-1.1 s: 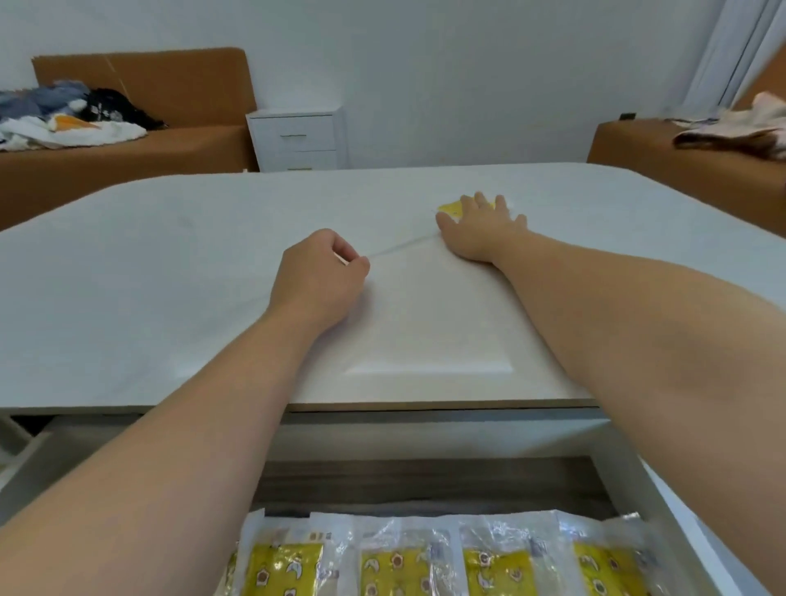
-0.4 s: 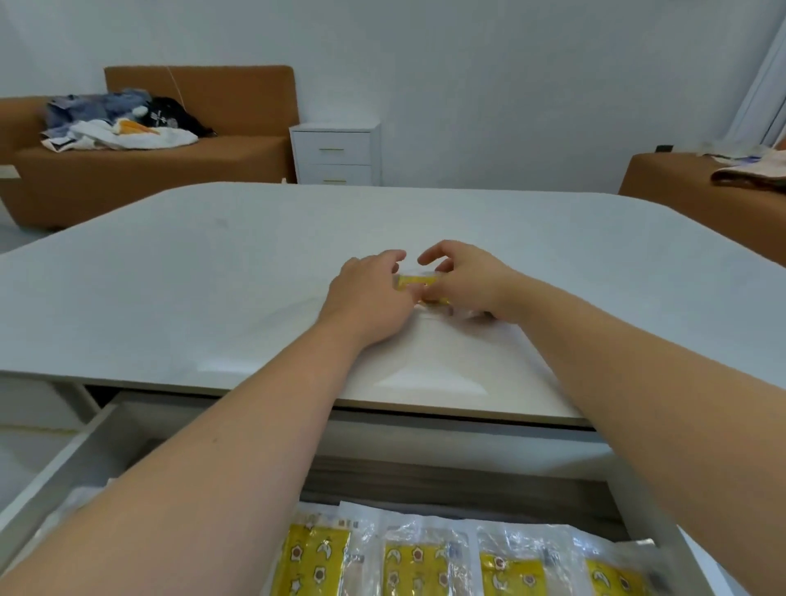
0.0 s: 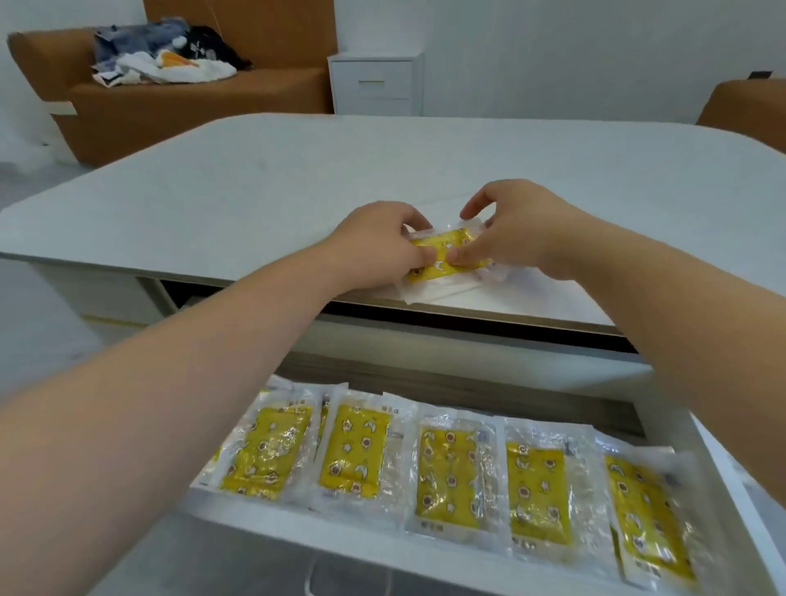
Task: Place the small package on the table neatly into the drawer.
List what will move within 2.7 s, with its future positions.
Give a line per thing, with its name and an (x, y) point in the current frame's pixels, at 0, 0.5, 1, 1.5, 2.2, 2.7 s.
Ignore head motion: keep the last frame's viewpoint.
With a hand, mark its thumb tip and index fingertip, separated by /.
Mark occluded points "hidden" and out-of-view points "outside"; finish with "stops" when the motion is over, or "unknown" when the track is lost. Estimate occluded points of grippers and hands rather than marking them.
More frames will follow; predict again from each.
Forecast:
small yellow packet in clear wrapper: (445, 256) (204, 368) (197, 420) hidden hidden hidden
white drawer with metal handle: (418, 492) (418, 492) (418, 492) (418, 492) (385, 425) (398, 378)
left hand: (434, 247)/(432, 230) (191, 374)/(187, 357) (167, 442)/(158, 395) (246, 570)/(306, 435) (298, 452)/(336, 282) (343, 348)/(345, 278)
right hand: (442, 256)/(459, 215) (212, 348)/(220, 301) (187, 406)/(217, 365) (262, 573)/(345, 518) (366, 465)/(403, 290) (406, 359)/(439, 318)

